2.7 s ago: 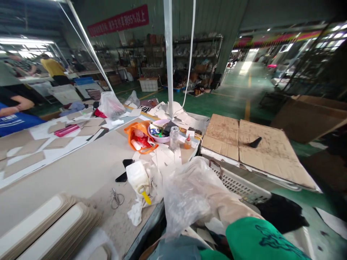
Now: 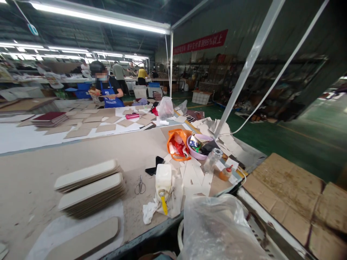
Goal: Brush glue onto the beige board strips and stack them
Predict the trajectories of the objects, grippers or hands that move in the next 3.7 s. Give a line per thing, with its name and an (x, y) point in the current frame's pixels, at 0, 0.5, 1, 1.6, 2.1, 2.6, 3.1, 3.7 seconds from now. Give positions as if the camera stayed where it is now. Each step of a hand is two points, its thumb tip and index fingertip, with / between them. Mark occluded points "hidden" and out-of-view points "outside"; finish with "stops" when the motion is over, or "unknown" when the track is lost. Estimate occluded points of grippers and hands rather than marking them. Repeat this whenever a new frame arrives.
bunch of beige board strips: hidden hidden hidden (237, 240) (195, 223) (130, 224) outside outside

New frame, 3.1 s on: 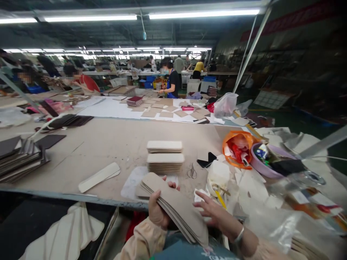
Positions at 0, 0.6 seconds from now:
bunch of beige board strips: (173, 208) (157, 213)
left hand: (160, 191)/(165, 179) (126, 211)/(137, 202)
right hand: (200, 203)/(194, 193) (177, 214)/(177, 202)

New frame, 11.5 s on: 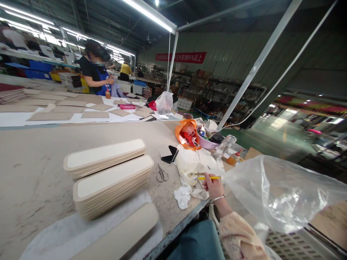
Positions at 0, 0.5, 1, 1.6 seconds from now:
yellow-handled glue brush: (209, 178) (207, 179) (176, 202) (99, 257)

